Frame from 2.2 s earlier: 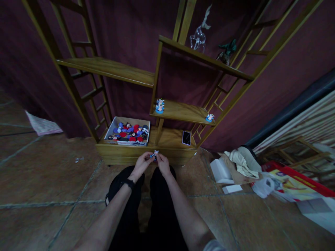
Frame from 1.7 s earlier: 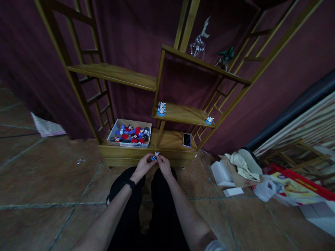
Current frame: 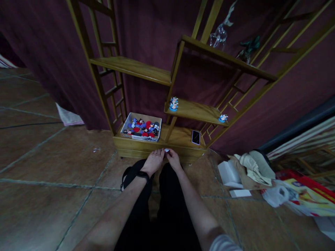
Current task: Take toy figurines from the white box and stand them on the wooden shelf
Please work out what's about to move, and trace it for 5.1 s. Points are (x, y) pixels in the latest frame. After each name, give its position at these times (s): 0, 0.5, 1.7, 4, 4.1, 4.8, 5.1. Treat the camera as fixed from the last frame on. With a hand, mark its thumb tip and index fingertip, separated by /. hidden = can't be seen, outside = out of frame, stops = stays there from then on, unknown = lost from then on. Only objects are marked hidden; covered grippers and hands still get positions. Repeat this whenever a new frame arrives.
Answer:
left hand: (161, 157)/(164, 150) (163, 156)/(164, 152) (164, 150)/(162, 150) (162, 150)/(161, 147) (162, 150)/(162, 147) (163, 151)/(163, 148) (165, 153)/(163, 148)

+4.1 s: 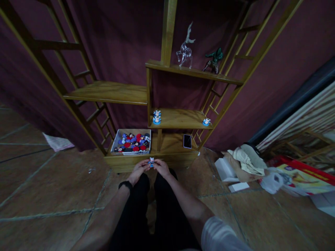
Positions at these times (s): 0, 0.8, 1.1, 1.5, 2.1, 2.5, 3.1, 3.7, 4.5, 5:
left hand: (152, 165)/(152, 161) (153, 165)/(153, 162) (154, 168)/(153, 162) (153, 167)/(154, 163) (154, 165)/(154, 162) (154, 165)/(154, 162) (156, 168)/(153, 162) (155, 169)/(155, 162) (154, 165)/(154, 165) (154, 166)/(153, 168)
right hand: (154, 165)/(152, 162) (155, 163)/(153, 163) (155, 164)/(153, 163) (155, 165)/(153, 164) (156, 165)/(155, 162) (156, 165)/(154, 162) (157, 164)/(154, 162) (156, 167)/(156, 162) (156, 166)/(155, 164) (157, 166)/(157, 167)

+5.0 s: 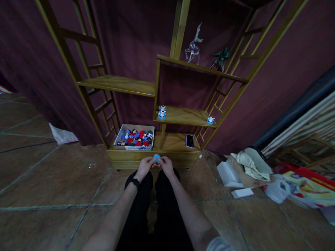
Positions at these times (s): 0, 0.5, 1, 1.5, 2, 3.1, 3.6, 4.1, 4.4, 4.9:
left hand: (157, 159)/(156, 162) (157, 161)/(155, 159) (158, 162)/(157, 159) (159, 164)/(159, 160) (158, 164)/(158, 158) (153, 165)/(160, 159) (154, 166)/(160, 160) (157, 161)/(157, 159) (157, 159)/(156, 158) (157, 156)/(158, 158)

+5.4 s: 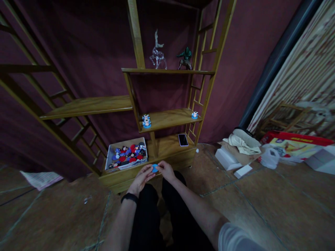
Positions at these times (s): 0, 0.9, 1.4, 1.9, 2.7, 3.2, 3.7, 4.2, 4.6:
small white and blue figurine on a blue base: (154, 168) (153, 161) (151, 156) (147, 152) (144, 154) (146, 155) (146, 156) (143, 154) (142, 154)
left hand: (153, 168)/(152, 167) (153, 162)/(151, 161) (149, 155)/(150, 155) (146, 153)/(146, 155) (144, 154)/(144, 154) (145, 154)/(145, 153) (148, 159)/(147, 154) (146, 155)/(145, 152) (143, 152)/(142, 153)
right hand: (157, 168)/(157, 168) (156, 159)/(155, 159) (151, 154)/(149, 152) (148, 149)/(149, 152) (146, 155)/(144, 152) (147, 156)/(145, 154) (148, 157)/(147, 155) (146, 155)/(145, 153) (144, 155)/(142, 154)

